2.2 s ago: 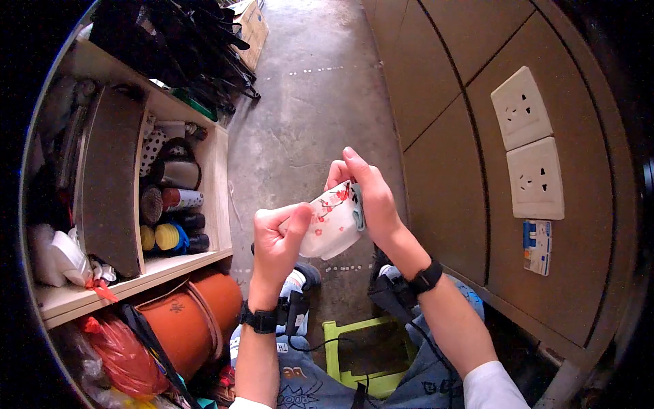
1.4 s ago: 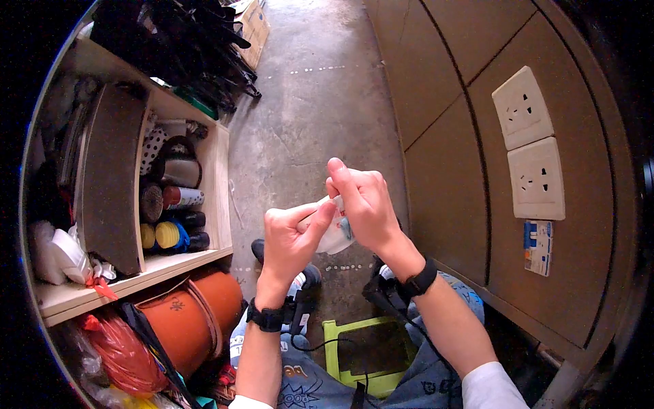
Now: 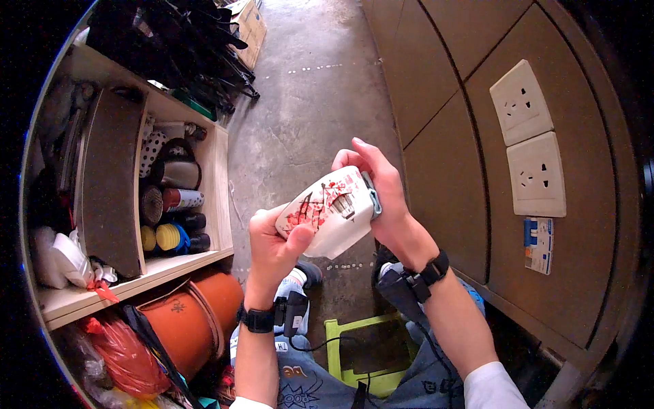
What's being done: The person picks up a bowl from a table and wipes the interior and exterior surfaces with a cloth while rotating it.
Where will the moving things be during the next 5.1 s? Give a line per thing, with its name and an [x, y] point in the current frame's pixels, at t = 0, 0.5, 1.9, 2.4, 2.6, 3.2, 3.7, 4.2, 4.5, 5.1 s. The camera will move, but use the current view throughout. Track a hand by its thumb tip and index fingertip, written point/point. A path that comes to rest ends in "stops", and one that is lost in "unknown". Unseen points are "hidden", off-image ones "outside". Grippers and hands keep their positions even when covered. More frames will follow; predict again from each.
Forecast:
white ceramic bowl with red blossom pattern: [328, 213] [323, 217] [299, 207] [304, 213] [303, 217] [312, 228] [308, 206] [309, 213] [305, 222] [306, 218]
light blue cloth: [373, 196] [363, 203] [326, 188] [328, 203] [324, 210] [328, 210] [352, 179] [335, 195] [323, 212] [347, 193]
left hand: [311, 224]/[315, 210] [317, 220]/[315, 211] [275, 197]/[289, 193] [287, 200]/[297, 196] [293, 206]/[299, 201] [293, 215]/[308, 211] [287, 212]/[302, 204] [301, 211]/[310, 211] [310, 214]/[312, 220] [253, 190]/[294, 209]
right hand: [357, 136]/[337, 171] [352, 138]/[329, 178] [330, 153]/[302, 159] [328, 168]/[305, 166] [321, 178]/[301, 164] [316, 180]/[327, 194] [346, 155]/[318, 162] [332, 162]/[308, 170] [314, 183]/[304, 182] [334, 167]/[331, 188]

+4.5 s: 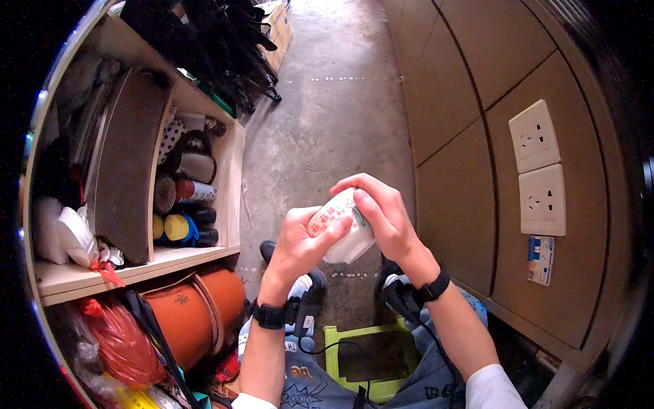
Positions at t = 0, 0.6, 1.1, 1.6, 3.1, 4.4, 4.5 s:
white ceramic bowl with red blossom pattern: [342, 225] [344, 221] [358, 208] [353, 209] [366, 211] [350, 225] [347, 228]
light blue cloth: [361, 217] [381, 202] [397, 187] [394, 198] [408, 189] [380, 215] [372, 221]
left hand: [348, 218]/[346, 224] [302, 190]/[334, 212] [349, 220]/[348, 212] [323, 209]/[342, 220] [345, 225]/[348, 218] [350, 233]/[347, 239] [354, 230]/[348, 241]
right hand: [358, 190]/[344, 188] [372, 178]/[366, 196] [392, 166]/[366, 167] [390, 168]/[359, 165] [401, 163]/[380, 171] [370, 183]/[349, 189] [363, 191]/[346, 194]

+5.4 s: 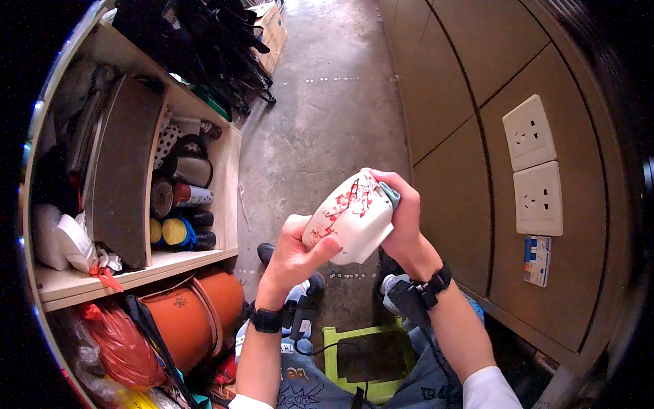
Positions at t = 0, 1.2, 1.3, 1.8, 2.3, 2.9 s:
white ceramic bowl with red blossom pattern: [349, 217] [337, 226] [337, 224] [345, 215] [343, 214] [344, 222]
light blue cloth: [390, 194] [366, 215] [368, 217] [379, 220] [407, 188] [386, 194]
left hand: [338, 237]/[342, 229] [340, 223]/[339, 221] [337, 218]/[334, 218] [321, 213]/[342, 190] [327, 212]/[328, 172] [325, 205]/[327, 175]
right hand: [380, 165]/[362, 177] [355, 184]/[348, 195] [358, 183]/[356, 197] [375, 181]/[379, 203] [422, 144]/[403, 151] [383, 154]/[332, 163]

